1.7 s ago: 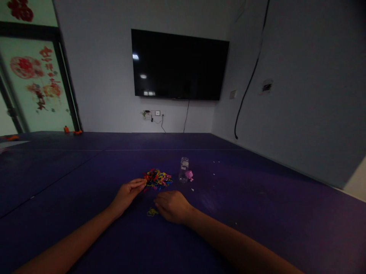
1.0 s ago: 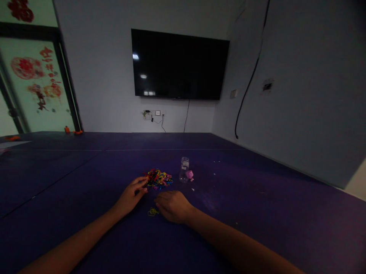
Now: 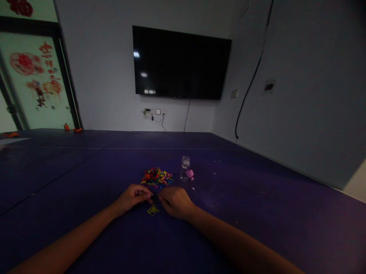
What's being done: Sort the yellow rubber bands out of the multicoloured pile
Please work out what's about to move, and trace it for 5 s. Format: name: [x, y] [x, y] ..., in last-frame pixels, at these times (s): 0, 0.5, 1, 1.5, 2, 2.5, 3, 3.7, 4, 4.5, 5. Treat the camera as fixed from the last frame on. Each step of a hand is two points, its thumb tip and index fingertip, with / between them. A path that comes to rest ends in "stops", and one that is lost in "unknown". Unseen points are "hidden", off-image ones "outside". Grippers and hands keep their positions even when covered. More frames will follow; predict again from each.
yellow rubber band: hidden hidden hidden hidden hidden hidden hidden [153, 195] [153, 208] hidden hidden
left hand: [151, 194]/[153, 197] [138, 185]/[145, 184] [138, 188]/[146, 184] [143, 187]/[149, 187] [151, 199]/[152, 204] [153, 200]/[157, 204] [147, 186]/[151, 188] [153, 197]/[153, 200] [154, 205]/[153, 208] [155, 209]/[151, 210] [154, 205]/[152, 208]
right hand: [160, 200]/[158, 200] [153, 216]/[152, 207] [154, 214]/[153, 206] [159, 199]/[160, 200] [164, 192]/[160, 189] [162, 193]/[159, 184] [163, 190]/[160, 177] [158, 203]/[154, 199] [165, 191]/[166, 194] [171, 188]/[169, 191] [169, 189]/[166, 190]

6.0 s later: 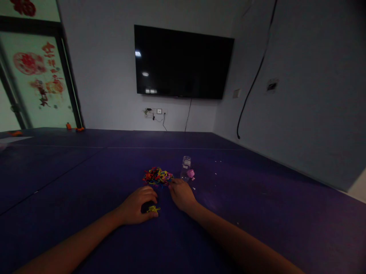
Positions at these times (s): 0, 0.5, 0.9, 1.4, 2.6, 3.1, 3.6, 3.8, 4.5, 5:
yellow rubber band: hidden hidden hidden hidden [153, 192] [153, 206] hidden hidden hidden hidden
left hand: [159, 217]/[158, 207] [157, 204]/[159, 205] [157, 202]/[158, 205] [156, 201]/[158, 205] [151, 194]/[154, 198] [150, 204]/[150, 210] [152, 196]/[155, 199] [151, 192]/[155, 188] [152, 194]/[154, 185] [153, 194]/[154, 185]
right hand: [170, 186]/[169, 188] [172, 186]/[170, 187] [171, 185]/[170, 188] [171, 186]/[169, 186] [159, 203]/[152, 197] [162, 198]/[162, 198] [166, 191]/[165, 193] [166, 192]/[163, 191] [161, 199]/[155, 191] [162, 197]/[157, 189]

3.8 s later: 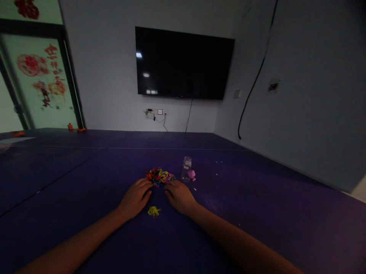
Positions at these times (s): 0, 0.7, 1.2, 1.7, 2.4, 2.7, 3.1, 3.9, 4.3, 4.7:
left hand: [152, 192]/[155, 188] [153, 194]/[155, 185] [154, 194]/[155, 185] [153, 195]/[155, 185] [152, 191]/[154, 181] [151, 189]/[155, 181] [152, 192]/[159, 182] [151, 193]/[158, 182] [151, 193]/[158, 186] [149, 189]/[155, 187]
right hand: [166, 192]/[164, 192] [162, 199]/[156, 191] [163, 197]/[158, 190] [161, 201]/[156, 192] [163, 196]/[162, 184] [164, 194]/[163, 182] [166, 192]/[164, 186] [167, 192]/[165, 190] [169, 190]/[166, 188] [169, 189]/[166, 186]

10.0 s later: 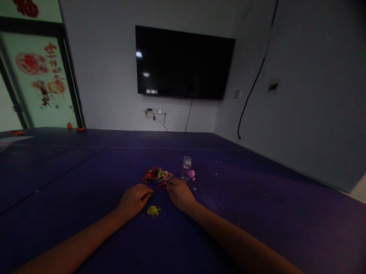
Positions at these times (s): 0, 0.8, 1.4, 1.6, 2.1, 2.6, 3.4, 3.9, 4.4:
yellow rubber band: hidden hidden [153, 189] [157, 185] [152, 192] [153, 192] [153, 195] [153, 202] [154, 204]
left hand: [151, 194]/[154, 195] [152, 193]/[155, 197] [150, 193]/[154, 197] [145, 185]/[149, 186] [150, 192]/[153, 194] [150, 193]/[154, 195] [152, 195]/[152, 199] [154, 199]/[150, 207] [152, 189]/[151, 198]
right hand: [168, 188]/[165, 189] [162, 197]/[155, 191] [160, 200]/[153, 193] [163, 196]/[157, 189] [160, 201]/[153, 197] [159, 202]/[152, 195] [160, 202]/[153, 198] [163, 196]/[160, 195] [164, 192]/[163, 180]

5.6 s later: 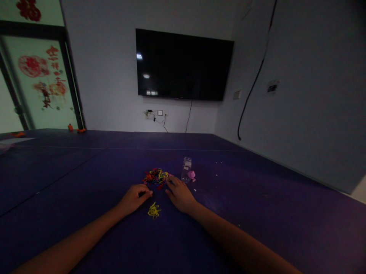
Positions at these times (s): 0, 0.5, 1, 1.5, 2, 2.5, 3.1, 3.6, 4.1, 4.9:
yellow rubber band: hidden hidden hidden hidden hidden [150, 191] [154, 202] [155, 204] hidden hidden
left hand: [153, 191]/[151, 200] [153, 192]/[152, 200] [153, 191]/[151, 200] [153, 191]/[152, 200] [153, 191]/[152, 196] [152, 192]/[151, 198] [152, 201]/[150, 205] [153, 194]/[154, 199] [157, 198]/[162, 187] [157, 184]/[160, 180]
right hand: [167, 191]/[164, 181] [168, 190]/[165, 182] [169, 189]/[165, 184] [169, 187]/[164, 183] [161, 200]/[153, 192] [160, 205]/[151, 197] [168, 188]/[163, 185] [167, 190]/[163, 183] [164, 194]/[159, 187] [168, 183]/[160, 179]

